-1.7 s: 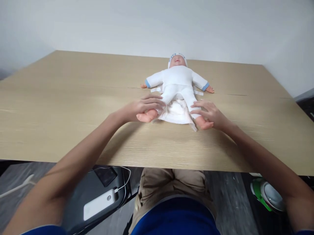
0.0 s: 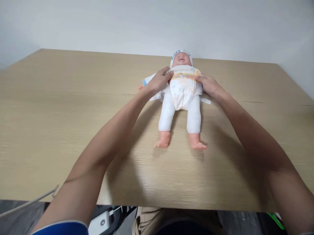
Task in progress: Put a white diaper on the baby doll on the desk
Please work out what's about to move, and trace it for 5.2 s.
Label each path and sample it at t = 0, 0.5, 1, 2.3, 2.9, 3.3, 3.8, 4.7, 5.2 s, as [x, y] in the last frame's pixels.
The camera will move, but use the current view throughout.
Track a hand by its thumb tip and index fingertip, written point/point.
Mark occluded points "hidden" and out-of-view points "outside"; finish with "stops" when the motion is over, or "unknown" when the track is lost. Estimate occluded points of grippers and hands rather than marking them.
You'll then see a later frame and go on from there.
baby doll in white clothes: [183, 88] [181, 106] [181, 113] [180, 110] stops
white diaper: [183, 90] [181, 111] [183, 118] [181, 119] [179, 113] [179, 117] stops
left hand: [176, 72]/[169, 79] [174, 86]/[164, 98] [199, 101]/[196, 97] [200, 111]/[201, 87] [161, 96]/[160, 93] [154, 100]/[151, 100] [154, 110]/[145, 115] [170, 90]/[165, 103] [169, 92]/[163, 98]
right hand: [192, 76]/[190, 80] [195, 94]/[194, 100] [205, 118]/[211, 117] [199, 119]/[191, 102] [203, 105]/[193, 97] [161, 107]/[157, 102] [161, 112]/[164, 114] [165, 99]/[177, 103] [171, 99]/[180, 103]

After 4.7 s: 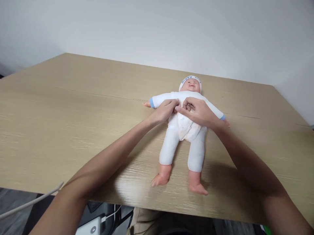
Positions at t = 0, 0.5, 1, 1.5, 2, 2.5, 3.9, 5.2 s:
left hand: [180, 100]/[175, 111] [178, 101]/[172, 106] [179, 111]/[177, 113] [186, 139]/[174, 138] [183, 139]/[176, 139] [180, 138]/[169, 129] [184, 139]/[180, 137] [185, 131]/[184, 134]
right hand: [176, 107]/[185, 112] [181, 108]/[188, 112] [189, 116]/[190, 117] [194, 143]/[196, 144] [190, 145]/[189, 142] [194, 139]/[199, 139] [192, 140]/[195, 142] [192, 137]/[191, 132]

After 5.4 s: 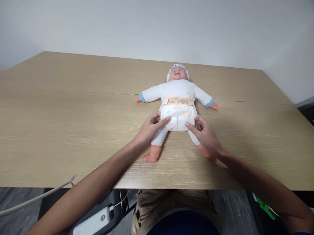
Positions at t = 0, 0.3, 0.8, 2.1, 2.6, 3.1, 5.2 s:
baby doll in white clothes: [178, 106] [178, 106] [178, 108] outside outside outside outside
white diaper: [178, 114] [177, 115] [178, 113] outside outside outside [211, 202]
left hand: [174, 117]/[174, 116] [170, 118]/[167, 120] [155, 103]/[149, 94] unknown
right hand: [185, 123]/[189, 126] [187, 127]/[190, 125] [208, 107]/[211, 99] [214, 214]/[196, 197] [213, 221]/[210, 216] [217, 196]/[214, 192] [211, 191]/[212, 178]

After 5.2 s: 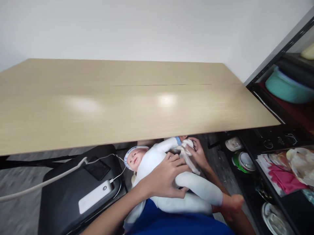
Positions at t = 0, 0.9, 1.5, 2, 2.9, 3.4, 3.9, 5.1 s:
baby doll in white clothes: [169, 175] [166, 186] [164, 183] [163, 182] [163, 181] [162, 182] [162, 183] [167, 131]
white diaper: [189, 157] [184, 163] [179, 157] [180, 157] [182, 158] [182, 156] hidden hidden
left hand: [187, 192]/[190, 176] [179, 204]/[177, 184] [188, 204]/[183, 181] [189, 204]/[184, 180] [190, 201]/[186, 180] [191, 196]/[186, 179] [190, 202]/[188, 178] [142, 128]/[141, 117]
right hand: [186, 146]/[189, 140] [181, 145]/[182, 138] [176, 140]/[176, 138] unknown

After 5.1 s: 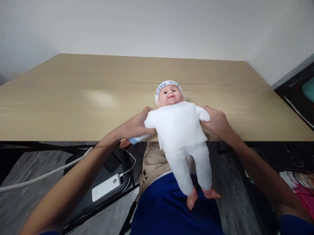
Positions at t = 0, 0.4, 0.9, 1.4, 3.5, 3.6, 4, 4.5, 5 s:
baby doll in white clothes: [182, 135] [178, 129] [177, 109] [173, 88] [172, 77] stops
white diaper: hidden hidden hidden hidden [190, 165] [195, 178] [193, 177] [176, 154] [176, 154]
left hand: [157, 130]/[155, 116] [154, 119]/[153, 107] [155, 102]/[149, 96] [156, 83]/[149, 79] [191, 150]/[189, 152] unknown
right hand: [199, 117]/[199, 115] [200, 118]/[201, 113] [195, 102]/[197, 97] [188, 83]/[191, 80] [194, 146]/[192, 146] [198, 159]/[193, 156] [204, 170]/[198, 159] [194, 153]/[195, 145] [190, 125]/[196, 128]

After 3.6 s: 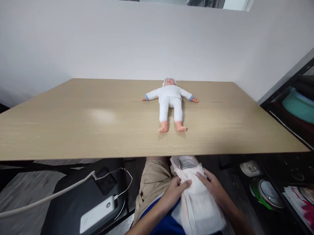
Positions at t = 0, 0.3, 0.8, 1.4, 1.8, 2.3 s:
white diaper: [195, 196] [191, 192] [174, 169] [175, 169] [174, 165] [168, 153]
right hand: [196, 174]/[192, 171] [201, 183]/[195, 173] [192, 168]/[192, 159] [187, 139]/[193, 142] [173, 150]/[171, 140] [159, 157]/[160, 140]

